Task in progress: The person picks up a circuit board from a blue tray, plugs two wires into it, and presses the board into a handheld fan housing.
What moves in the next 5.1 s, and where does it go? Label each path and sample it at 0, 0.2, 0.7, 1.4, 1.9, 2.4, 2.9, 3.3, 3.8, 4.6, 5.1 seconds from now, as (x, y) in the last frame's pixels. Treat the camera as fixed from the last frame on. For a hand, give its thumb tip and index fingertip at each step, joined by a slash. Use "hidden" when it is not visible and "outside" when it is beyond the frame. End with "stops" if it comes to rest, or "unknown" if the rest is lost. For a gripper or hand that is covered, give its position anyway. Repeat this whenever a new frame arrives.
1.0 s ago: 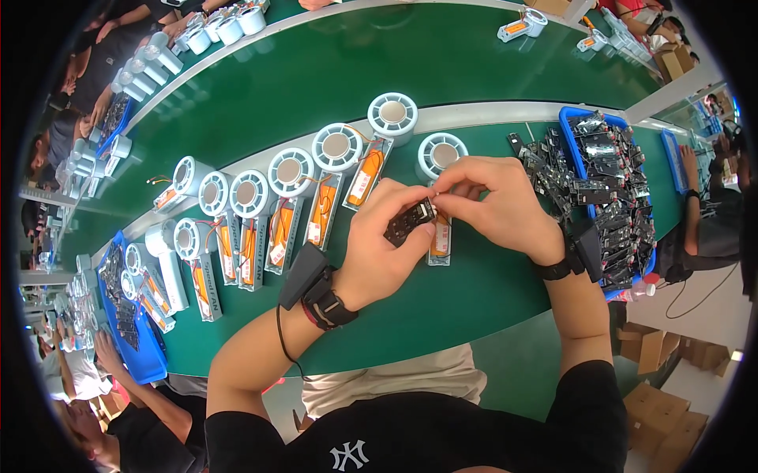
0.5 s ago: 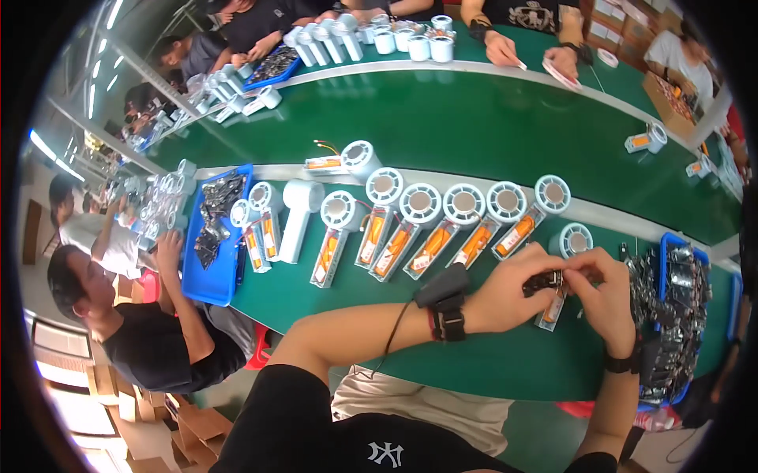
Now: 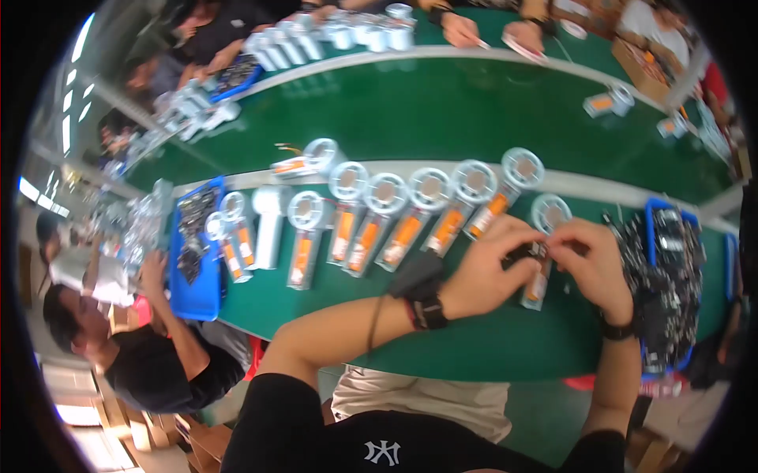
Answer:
small black circuit board: (523, 253) (504, 249) (513, 255) (522, 255) (520, 251) (519, 243) (519, 239) (521, 247) (519, 247) (514, 243) (510, 238)
left hand: (526, 264)/(538, 234) (518, 261)/(526, 232) (525, 266)/(536, 236) (527, 272)/(546, 244) (531, 260)/(537, 232) (531, 253)/(535, 225) (530, 252)/(530, 221) (530, 257)/(532, 217) (529, 258)/(533, 223) (521, 253)/(523, 225) (516, 249)/(517, 224)

